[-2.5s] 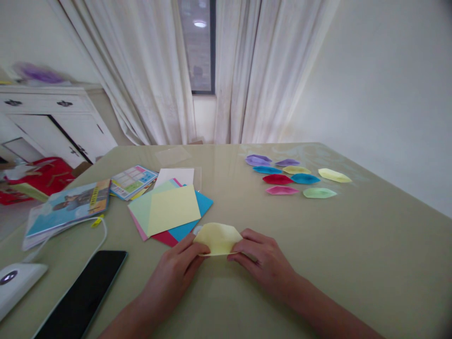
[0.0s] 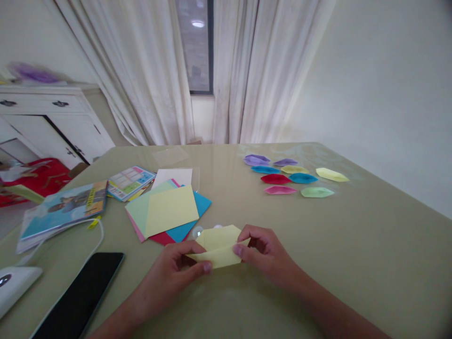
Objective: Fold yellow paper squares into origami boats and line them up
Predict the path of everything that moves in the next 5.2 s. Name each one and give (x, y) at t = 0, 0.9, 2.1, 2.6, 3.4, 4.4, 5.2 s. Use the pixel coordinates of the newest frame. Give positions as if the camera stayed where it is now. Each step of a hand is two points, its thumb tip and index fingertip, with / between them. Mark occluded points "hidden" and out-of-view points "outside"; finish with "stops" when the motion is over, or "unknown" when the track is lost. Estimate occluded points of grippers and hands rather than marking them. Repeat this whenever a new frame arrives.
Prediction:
yellow origami paper boat: (219, 247) (218, 236) (221, 242) (220, 241) (220, 240) (217, 236) (218, 236)
left hand: (212, 262)/(209, 263) (204, 252)/(206, 247) (208, 261)/(213, 241) (209, 258)/(214, 242) (210, 258)/(216, 247) (202, 248)/(203, 249) (198, 249)/(209, 249)
right hand: (234, 246)/(239, 252) (232, 246)/(236, 249) (236, 236)/(242, 247) (234, 240)/(241, 251) stops

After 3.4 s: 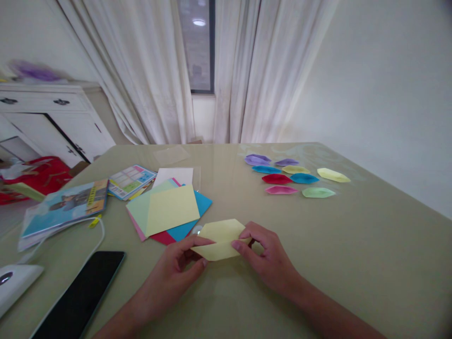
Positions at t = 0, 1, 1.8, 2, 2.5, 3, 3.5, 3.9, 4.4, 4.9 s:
yellow origami paper boat: (221, 240) (218, 235) (219, 235) (220, 234) (220, 230) (219, 227) (224, 233) (221, 230) (225, 240) (217, 247)
left hand: (211, 258)/(217, 247) (202, 248)/(204, 249) (198, 248)/(210, 249) (197, 247)/(211, 247) (199, 244)/(206, 245) (192, 246)/(207, 240) (202, 253)/(214, 249) (201, 251)/(213, 244) (211, 270)/(227, 254) (197, 245)/(206, 234)
right hand: (234, 240)/(242, 250) (232, 242)/(235, 249) (233, 242)/(235, 249) (234, 240)/(236, 248) (236, 234)/(236, 242) (245, 229)/(235, 232) (251, 233)/(235, 232) (245, 228)/(235, 225) (227, 278)/(230, 260) (242, 253)/(227, 253)

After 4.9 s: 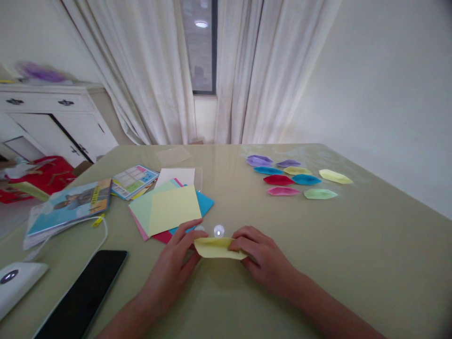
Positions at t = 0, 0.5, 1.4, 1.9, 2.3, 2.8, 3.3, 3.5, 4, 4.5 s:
yellow origami paper boat: (219, 248) (222, 243) (222, 237) (220, 239) (220, 245) (221, 239) (220, 232) (221, 233) (221, 236) (222, 241)
left hand: (199, 245)/(208, 234) (204, 251)/(215, 236) (201, 242)/(214, 236) (202, 246)/(215, 238) (209, 252)/(219, 250) (204, 242)/(212, 247) (203, 245)/(210, 237) (204, 248)/(210, 239) (205, 250)/(211, 240) (206, 246)/(211, 238)
right hand: (243, 253)/(229, 254) (243, 247)/(227, 244) (239, 239)/(231, 241) (239, 239)/(229, 242) (236, 240)/(227, 244) (238, 236)/(234, 243) (238, 237)/(231, 233) (238, 239)/(232, 234) (240, 237)/(234, 234) (238, 238)/(231, 238)

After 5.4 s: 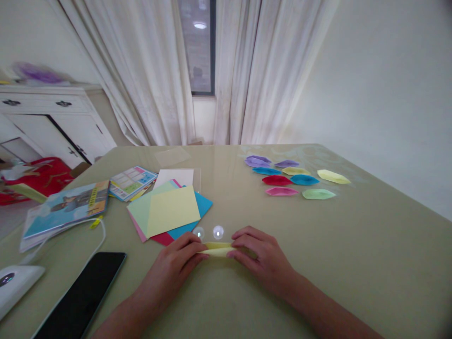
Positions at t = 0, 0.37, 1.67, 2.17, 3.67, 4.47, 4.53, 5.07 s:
right hand: (229, 251)/(231, 250) (229, 258)/(230, 253) (234, 257)/(233, 256) (232, 259)/(236, 258) (230, 251)/(230, 253) (228, 256)/(226, 254) (228, 258)/(226, 256) (226, 258)/(228, 258)

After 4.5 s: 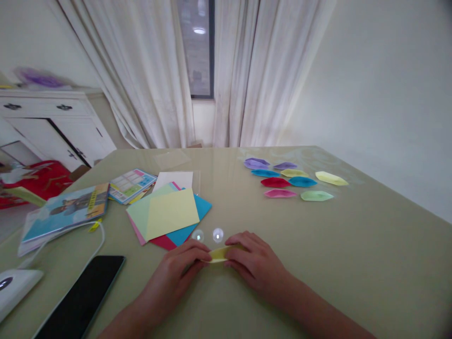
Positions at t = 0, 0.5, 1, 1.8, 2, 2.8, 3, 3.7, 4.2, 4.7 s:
yellow origami paper boat: (218, 255) (217, 253) (219, 251) (216, 253) (216, 264) (215, 274) (214, 272) (210, 277) (212, 278) (215, 271)
left hand: (205, 259)/(212, 263) (204, 258)/(209, 264) (201, 247)/(200, 261) (208, 258)/(211, 260) (212, 268)/(219, 265) (214, 276)/(218, 281) (212, 276)/(217, 281) (210, 281)/(216, 283) (211, 278)/(218, 283) (212, 275)/(222, 269)
right hand: (227, 261)/(224, 259) (225, 261)/(227, 261) (232, 250)/(238, 253) (230, 258)/(227, 248) (227, 267)/(217, 260) (227, 275)/(219, 277) (226, 274)/(220, 276) (224, 277)/(220, 279) (225, 280)/(219, 281) (226, 276)/(219, 270)

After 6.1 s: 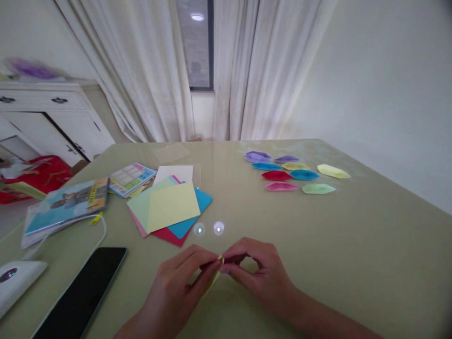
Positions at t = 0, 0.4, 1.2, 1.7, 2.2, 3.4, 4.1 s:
yellow origami paper boat: (213, 275) (214, 271) (215, 267) (209, 265) (217, 265) (215, 268) (212, 250)
left hand: (215, 264)/(221, 263) (214, 264)/(223, 259) (218, 266)/(224, 260) (214, 263)/(224, 261) (215, 260)/(220, 266) (216, 267)/(220, 270) (213, 260)/(208, 256)
right hand: (220, 269)/(222, 262) (220, 266)/(221, 265) (223, 257)/(219, 247) (226, 257)/(222, 251) (227, 259)/(222, 259) (224, 269)/(218, 265) (234, 247)/(230, 248)

